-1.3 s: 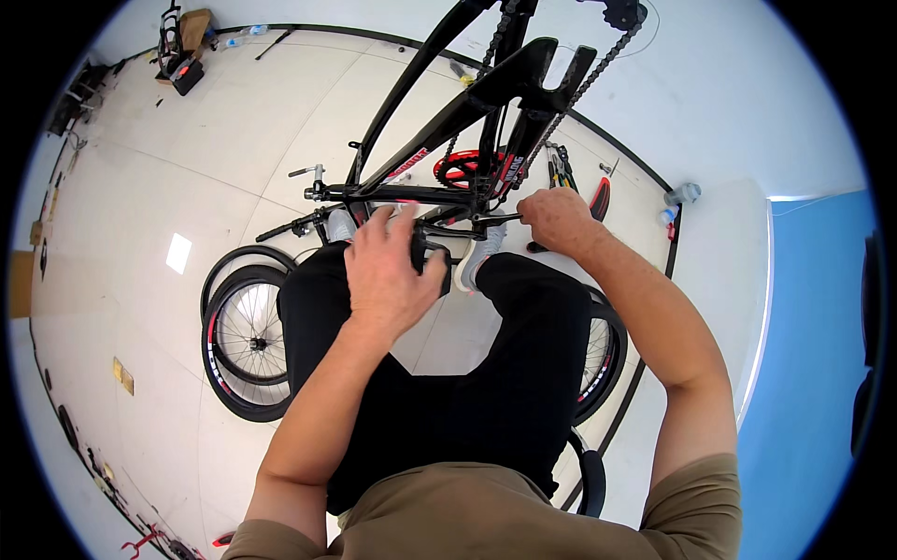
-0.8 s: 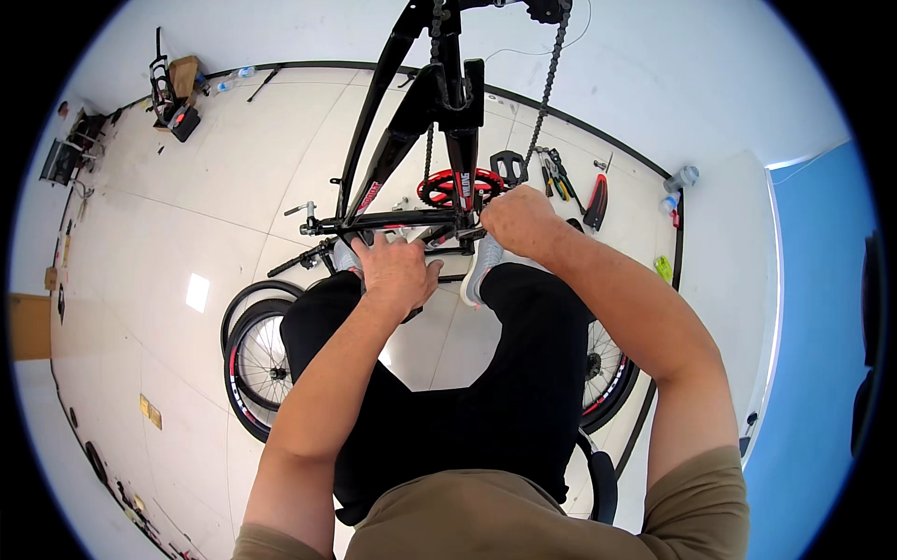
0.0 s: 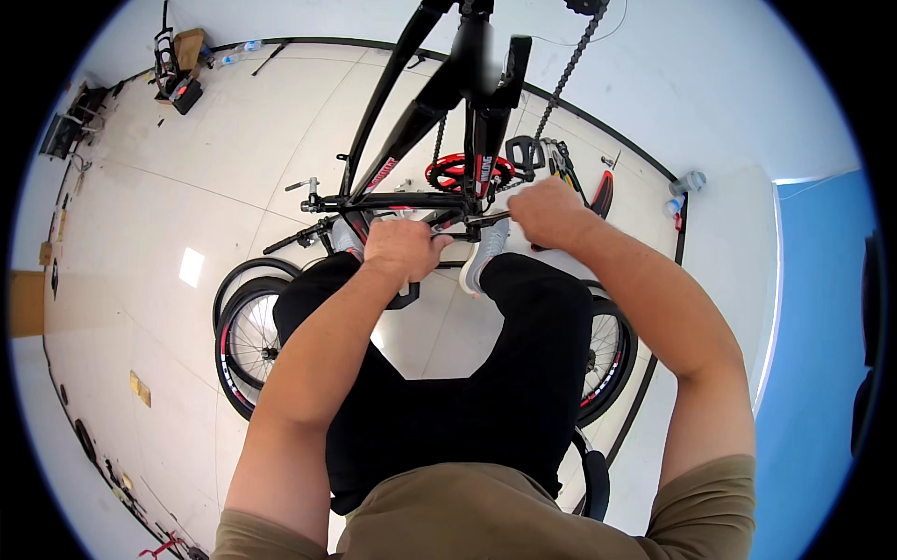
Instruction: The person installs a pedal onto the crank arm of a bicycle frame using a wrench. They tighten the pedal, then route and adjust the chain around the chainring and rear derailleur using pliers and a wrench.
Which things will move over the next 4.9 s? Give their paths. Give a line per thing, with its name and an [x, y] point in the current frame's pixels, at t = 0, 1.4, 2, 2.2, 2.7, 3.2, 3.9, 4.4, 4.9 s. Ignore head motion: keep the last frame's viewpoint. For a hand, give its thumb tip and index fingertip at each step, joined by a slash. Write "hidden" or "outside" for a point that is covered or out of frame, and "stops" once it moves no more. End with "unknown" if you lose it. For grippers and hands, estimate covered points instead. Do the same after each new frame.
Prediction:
black and red bicycle frame: [446, 151] [438, 153] [429, 152] [426, 152] [414, 156] [403, 149] stops
adjustable wrench: [499, 216] [513, 224] [499, 226] [489, 228] [485, 225] [479, 224] [479, 222] [469, 221] [462, 224]
black pedal: [404, 291] [406, 291] [403, 290] [402, 289] [392, 288] [386, 284] stops
left hand: [449, 241]/[417, 251] [449, 241]/[416, 242] [447, 238]/[414, 242] [447, 239]/[412, 245] [444, 238]/[408, 243] stops
right hand: [530, 222]/[531, 223] [532, 230]/[539, 230] [500, 232]/[505, 232] [488, 234]/[494, 234] [486, 230]/[485, 228] [480, 232]/[478, 225] [477, 231]/[476, 224] [481, 236]/[480, 229] [467, 237]/[472, 232]

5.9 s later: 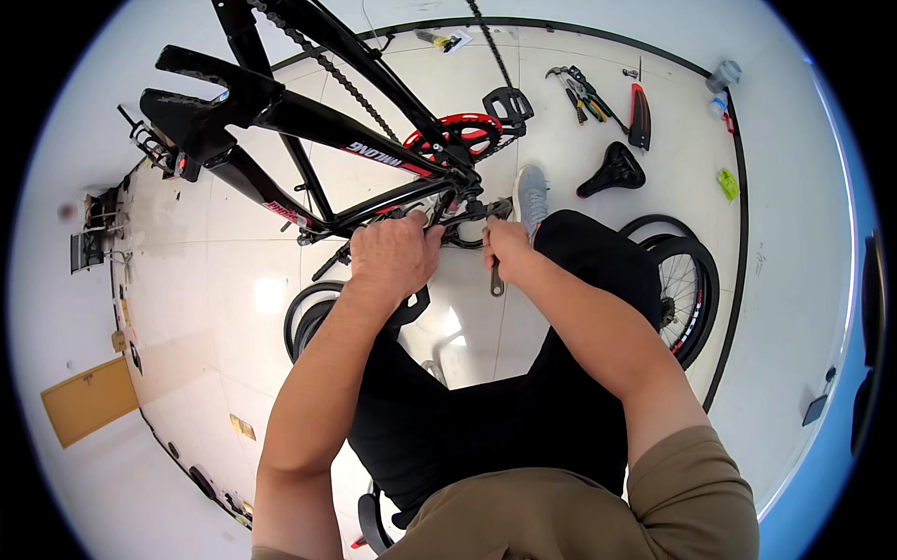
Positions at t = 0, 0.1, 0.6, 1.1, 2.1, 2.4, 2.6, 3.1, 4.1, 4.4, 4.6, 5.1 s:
black and red bicycle frame: [367, 154] [369, 156] [350, 162] [329, 173] [344, 150] [342, 145] [338, 146] [338, 146] [335, 148] [337, 147] [329, 151] [330, 166]
adjustable wrench: [498, 252] [495, 245] [471, 250] [469, 253] [459, 246] [460, 242] [457, 241] [460, 241] [460, 242] [464, 241] [458, 240] [470, 241]
black pedal: [406, 302] [408, 301] [404, 291] [405, 304] [385, 295] [392, 290] [391, 293] [393, 293] [394, 295] [398, 293] [399, 294] [406, 275]
left hand: [439, 233]/[417, 235] [438, 231]/[424, 224] [432, 226]/[413, 201] [427, 228]/[422, 214] [418, 223]/[410, 212] [424, 218]/[420, 206] [420, 218]/[417, 208] [423, 217]/[420, 206] [423, 222]/[422, 210] [425, 221]/[425, 209] [425, 221]/[417, 206] [87, 192]/[73, 137]
right hand: [487, 219]/[488, 233] [492, 204]/[490, 220] [466, 206]/[461, 214] [462, 213]/[462, 217] [446, 211]/[446, 218] [448, 209]/[451, 217] [446, 209]/[449, 218] [449, 209]/[450, 218] [448, 208]/[449, 218] [450, 209]/[451, 217] [448, 206]/[450, 215] [458, 206]/[459, 210]

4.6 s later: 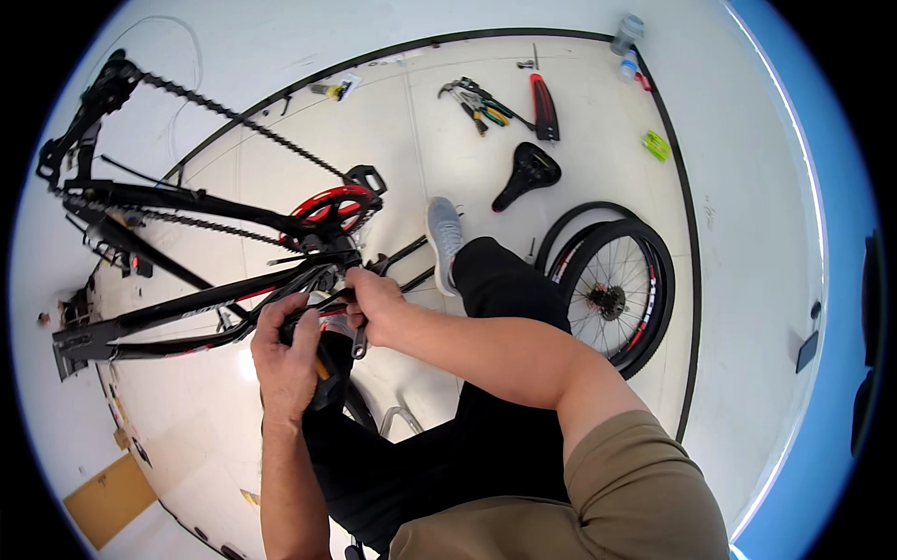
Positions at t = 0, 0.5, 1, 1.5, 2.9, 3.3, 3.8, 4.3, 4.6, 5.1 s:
black and red bicycle frame: [224, 269] [238, 270] [206, 292] [179, 326] [197, 328] [206, 317] [221, 348] [210, 352] [216, 339] [211, 302]
adjustable wrench: [366, 308] [378, 306] [381, 304] [401, 306] [382, 354] [411, 339] [438, 312] [448, 306] [448, 318] [457, 309]
black pedal: [324, 372] [326, 354] [326, 354] [336, 339] [345, 350] [379, 320] [413, 310] [415, 306] [415, 309] [429, 292]
left hand: [313, 316]/[306, 300] [66, 408]/[40, 367] [61, 291]/[94, 277] [80, 268]/[110, 276] [94, 249]/[125, 271] [91, 252]/[124, 269] [87, 241]/[120, 269] [87, 244]/[117, 269] [93, 242]/[126, 255] [89, 223]/[123, 244]
right hand: [349, 278]/[352, 287] [358, 275]/[360, 279] [361, 272]/[359, 276] [388, 265]/[389, 277] [350, 352]/[354, 340] [378, 333]/[384, 321] [417, 305]/[424, 303] [429, 298]/[442, 292] [425, 295]/[439, 305] [441, 274]/[450, 294]

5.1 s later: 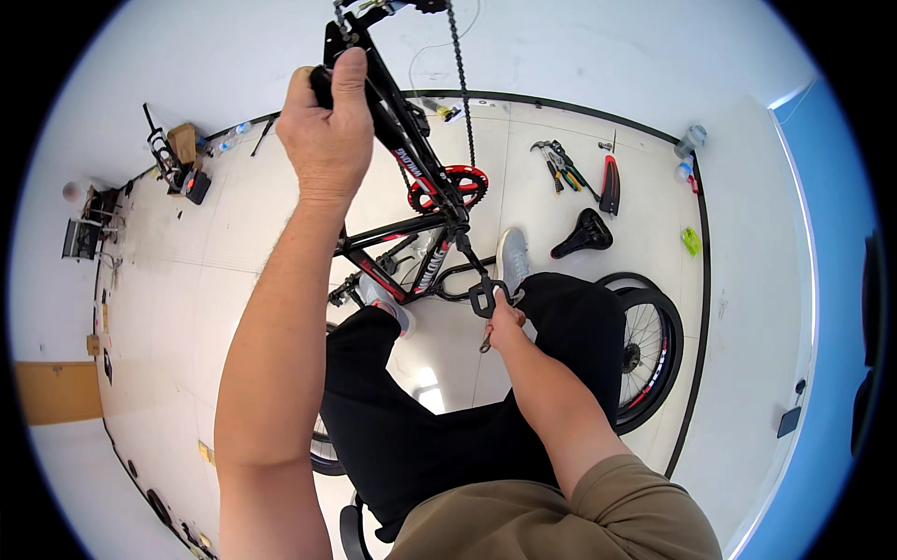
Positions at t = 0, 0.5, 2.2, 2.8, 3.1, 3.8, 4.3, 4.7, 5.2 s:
black and red bicycle frame: [409, 179] [405, 151] [409, 150] [399, 153] [398, 160] [394, 168] [399, 164] [396, 155] [408, 154]
adjustable wrench: [502, 322] [509, 307] [460, 318] [528, 299] [559, 284] [553, 241] [498, 253] [438, 289] [431, 286]
black pedal: [488, 297] [496, 282] [437, 299] [512, 276] [536, 260] [528, 214] [465, 214] [405, 239] [385, 252]
left hand: [362, 53]/[345, 96] [356, 26]/[340, 66] [352, 24]/[337, 66] [358, 25]/[344, 67] [358, 26]/[351, 64] [359, 16]/[352, 49] [352, 20]/[349, 56] [344, 28]/[333, 64] [323, 27]/[316, 69]
right hand: [498, 287]/[498, 308] [505, 277]/[507, 292] [444, 303]/[452, 307] [524, 275]/[526, 285] [551, 256]/[556, 266] [566, 208]/[541, 212] [504, 214]/[481, 234] [431, 246]/[412, 266] [408, 261]/[408, 274]

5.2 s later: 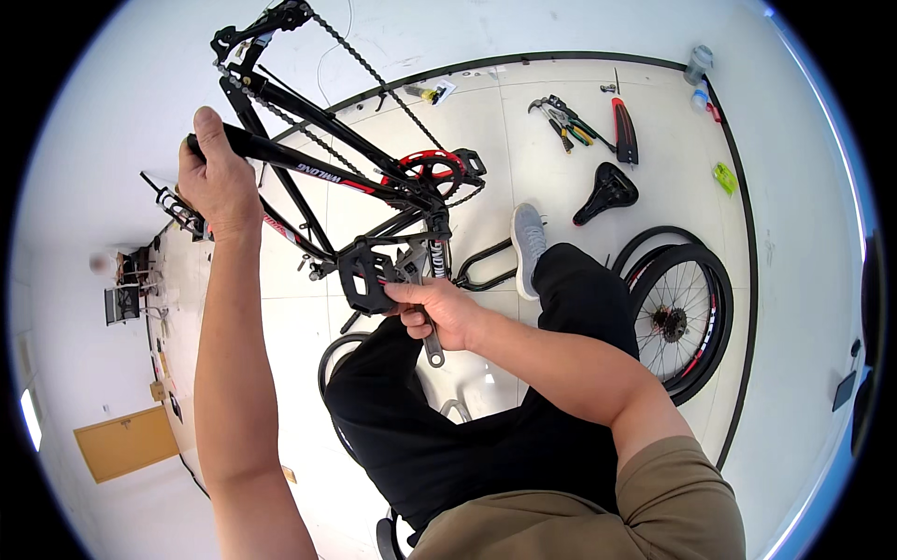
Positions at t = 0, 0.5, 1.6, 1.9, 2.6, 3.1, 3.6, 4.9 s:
black and red bicycle frame: [348, 185] [351, 183] [352, 195] [340, 207] [344, 203] [345, 210] [348, 230] [352, 246]
adjustable wrench: [422, 305] [421, 303] [478, 303] [503, 311] [512, 313] [511, 315] [503, 306] hidden
black pedal: [369, 280] [366, 289] [445, 304] [473, 292] [506, 277] [509, 275] [499, 300] [499, 300]
left hand: [204, 108]/[225, 142] [205, 105]/[225, 139] [213, 108]/[232, 151] [222, 98]/[241, 134] [225, 103]/[246, 127] [226, 110]/[247, 137] [246, 106]/[264, 133] [244, 113]/[264, 146]
right hand: [391, 285]/[395, 298] [385, 297]/[392, 303] [452, 308]/[464, 307] [487, 291]/[500, 301] [497, 286]/[497, 296] [496, 292]/[496, 300] [516, 267]/[482, 297] unknown

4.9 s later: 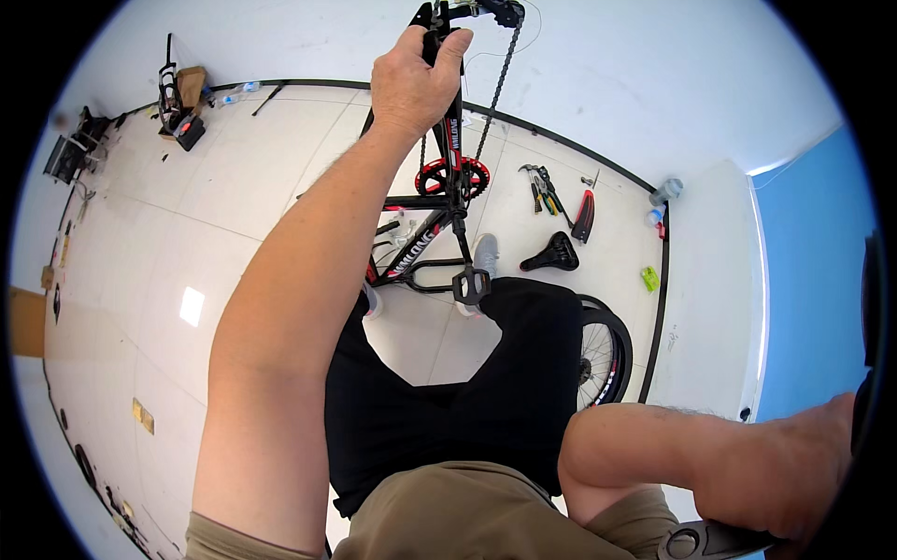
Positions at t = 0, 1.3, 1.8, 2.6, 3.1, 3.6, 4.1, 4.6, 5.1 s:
black and red bicycle frame: [446, 168] [445, 161] [443, 165] [438, 163] [456, 140] [450, 141] [414, 151] [355, 170] [362, 179]
adjustable wrench: [729, 539] [735, 524] [730, 525] [541, 248] [501, 240] [480, 225] [457, 207] [452, 208] [462, 211]
left hand: [472, 37]/[436, 63] [473, 35]/[437, 60] [474, 38]/[439, 62] [468, 42]/[435, 66] [421, 51]/[407, 58] [399, 31]/[387, 54] [406, 34]/[392, 54] [355, 202]/[350, 187] [409, 184]/[401, 170]

